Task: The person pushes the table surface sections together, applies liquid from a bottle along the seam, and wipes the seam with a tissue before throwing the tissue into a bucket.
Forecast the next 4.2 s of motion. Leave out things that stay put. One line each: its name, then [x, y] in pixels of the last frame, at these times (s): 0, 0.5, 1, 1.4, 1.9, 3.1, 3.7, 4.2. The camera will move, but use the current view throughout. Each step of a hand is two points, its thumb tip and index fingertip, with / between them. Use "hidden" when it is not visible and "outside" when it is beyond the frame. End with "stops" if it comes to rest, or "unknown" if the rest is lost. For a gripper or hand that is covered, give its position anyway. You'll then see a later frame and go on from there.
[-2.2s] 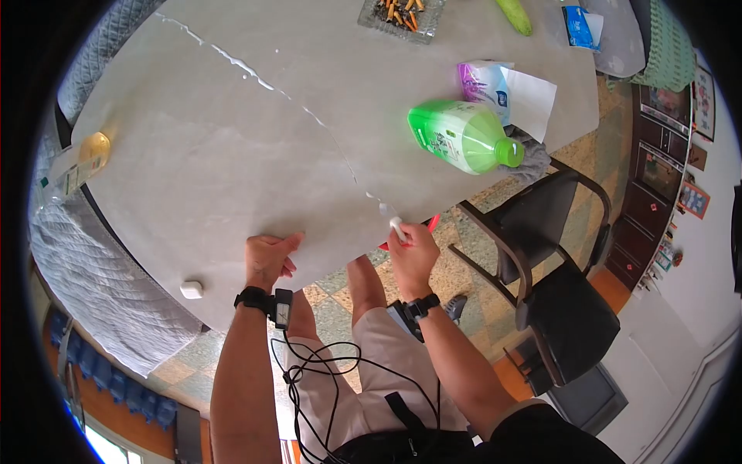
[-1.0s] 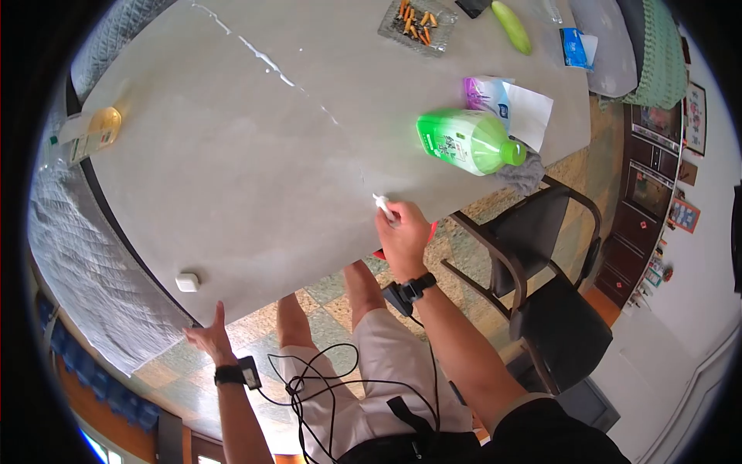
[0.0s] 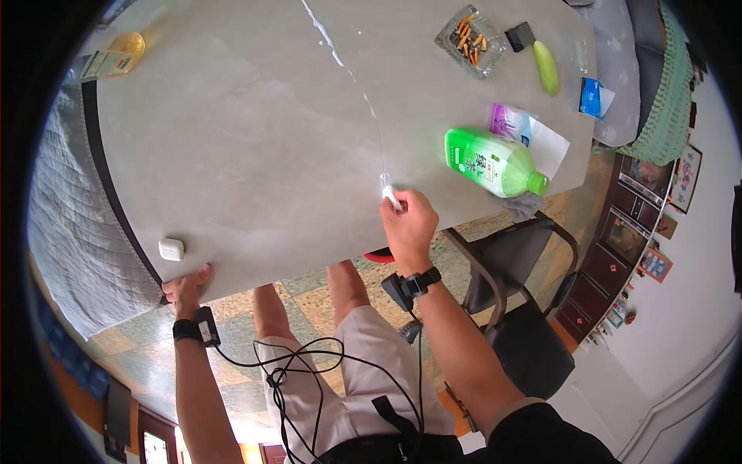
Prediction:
crumpled white tissue: [391, 196] [388, 177] [394, 199] [395, 197] [389, 187] [392, 162] [389, 130] [378, 122]
left hand: [206, 267]/[193, 266] [204, 267]/[180, 271] [265, 222]/[266, 243] [279, 151]/[267, 182] stops
right hand: [388, 197]/[395, 196] [387, 184]/[396, 182] [393, 200]/[397, 192] [392, 199]/[398, 190] [386, 190]/[392, 184] [386, 169]/[394, 166] [388, 135]/[393, 126] [375, 131]/[378, 118]

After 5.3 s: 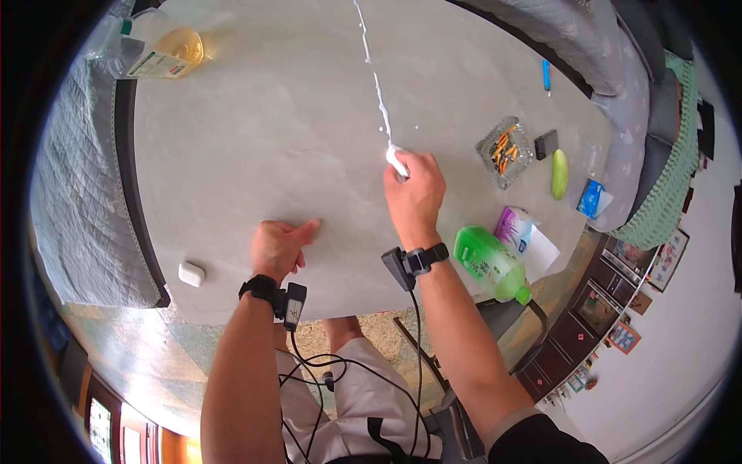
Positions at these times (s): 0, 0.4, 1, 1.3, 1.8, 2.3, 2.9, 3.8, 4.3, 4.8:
crumpled white tissue: [395, 160] [399, 171] [393, 146] [407, 124] [407, 175] [414, 216] [409, 240] [380, 34] outside outside
left hand: [317, 223]/[306, 247] [317, 224]/[308, 247] [314, 225]/[308, 247] [279, 173]/[266, 199] [277, 168]/[259, 189] [280, 168]/[259, 187] [281, 170]/[260, 187] [275, 168]/[258, 188] stops
right hand: [395, 171]/[400, 160] [396, 173]/[402, 163] [391, 151]/[398, 143] [404, 127]/[408, 114] [415, 178]/[404, 169] [419, 231]/[412, 219] [413, 251]/[410, 240] [385, 40]/[379, 27] outside outside

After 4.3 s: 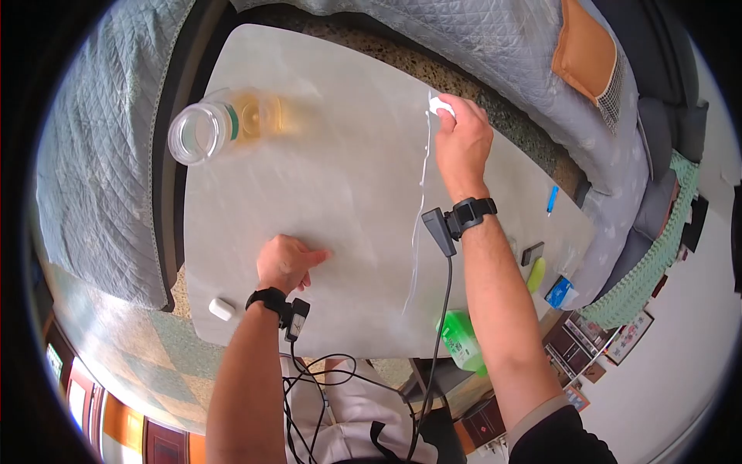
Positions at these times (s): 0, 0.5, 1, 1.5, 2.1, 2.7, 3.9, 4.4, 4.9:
crumpled white tissue: [441, 107] [436, 101] [432, 109] [430, 173] [430, 172] [418, 249] [408, 312] [402, 332] [398, 335]
left hand: [325, 253]/[309, 273] [324, 255]/[309, 272] [324, 254]/[310, 274] [326, 254]/[310, 272] [326, 255]/[308, 270] [326, 256]/[307, 268] [324, 266]/[311, 267] [325, 294]/[323, 290] [324, 294]/[324, 290]
right hand: [445, 113]/[443, 100] [444, 115]/[438, 102] [439, 119]/[434, 108] [439, 168]/[434, 159] [434, 187]/[429, 177] [426, 249]/[420, 242] [414, 314]/[411, 307] [400, 338]/[402, 332] [396, 338]/[400, 332]

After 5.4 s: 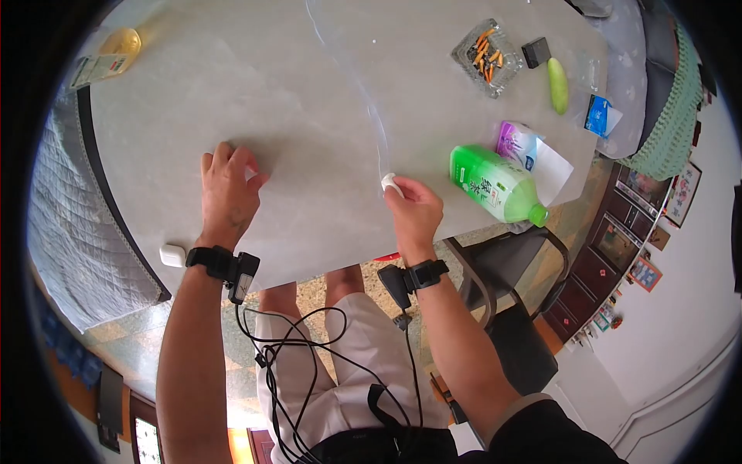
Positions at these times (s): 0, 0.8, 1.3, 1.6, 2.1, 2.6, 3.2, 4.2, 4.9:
crumpled white tissue: [391, 184] [399, 193] [393, 198] [388, 199] [399, 202] [394, 220] [396, 215] [403, 225] [414, 244]
left hand: [256, 177]/[249, 168] [254, 178]/[249, 167] [255, 178]/[250, 168] [256, 177]/[250, 168] [256, 177]/[251, 167] [255, 176]/[250, 168] [276, 251]/[278, 247] [285, 291]/[285, 273] [285, 292]/[284, 275]
right hand: [390, 187]/[393, 181] [394, 195]/[399, 189] [389, 205]/[395, 198] [384, 207]/[390, 199] [392, 211]/[398, 202] [390, 220]/[393, 210] [393, 215]/[398, 208] [398, 229]/[406, 220] [407, 249]/[414, 243]

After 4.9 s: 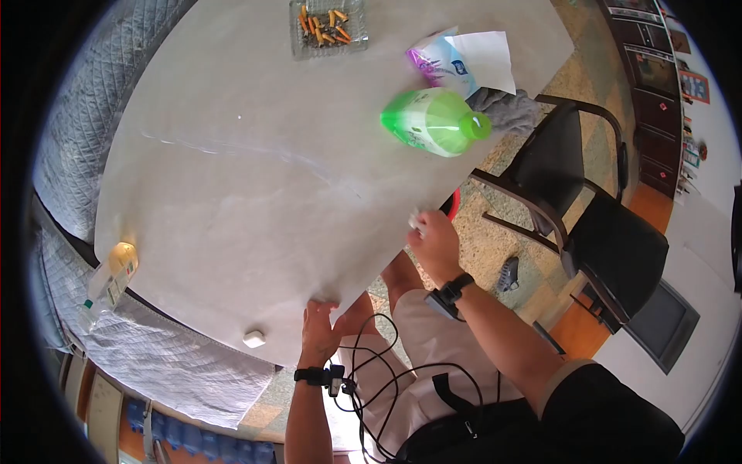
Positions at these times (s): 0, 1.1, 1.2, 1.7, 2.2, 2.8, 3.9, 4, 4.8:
crumpled white tissue: [416, 222] [156, 109] [137, 106] [107, 134] [113, 149] [168, 158] [223, 137] [251, 170] [269, 146]
left hand: [342, 321]/[335, 307] [238, 269]/[229, 266] [201, 261]/[187, 260] [206, 264]/[181, 259] [204, 266]/[178, 261] [209, 266]/[181, 257] [263, 303]/[251, 293] [285, 311]/[275, 301] [325, 330]/[323, 323]
right hand: [414, 229]/[415, 221] [166, 112]/[159, 102] [146, 109]/[140, 99] [115, 140]/[111, 135] [119, 142]/[113, 145] [177, 145]/[170, 154] [243, 130]/[235, 136] [266, 154]/[258, 160] [293, 144]/[286, 144]

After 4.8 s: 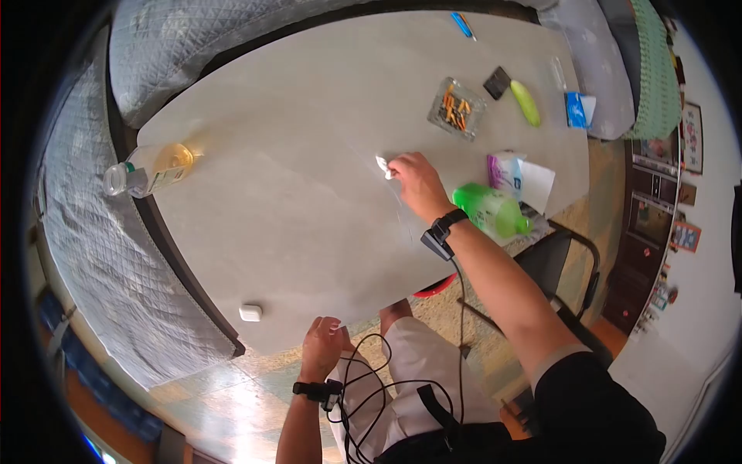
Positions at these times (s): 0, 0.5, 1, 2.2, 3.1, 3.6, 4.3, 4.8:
crumpled white tissue: [384, 167] [400, 215] [444, 308] hidden hidden hidden hidden hidden
green plastic bottle: [490, 212] [490, 212] [490, 212] [490, 212] [491, 243] [450, 295] [443, 285] [445, 278]
white tissue sheet: [537, 184] [537, 184] [537, 184] [483, 290] hidden hidden hidden hidden
left hand: [338, 329]/[337, 323] [329, 346]/[327, 340] [333, 350]/[332, 342] [467, 293]/[461, 276] [380, 303]/[379, 299] [354, 304]/[349, 294] stops
right hand: [402, 176]/[397, 174] [405, 233]/[403, 231] [448, 313]/[447, 310] [489, 298]/[485, 286] [477, 261]/[504, 228] [447, 299]/[452, 263] [434, 289]/[443, 254] [436, 281]/[443, 248]

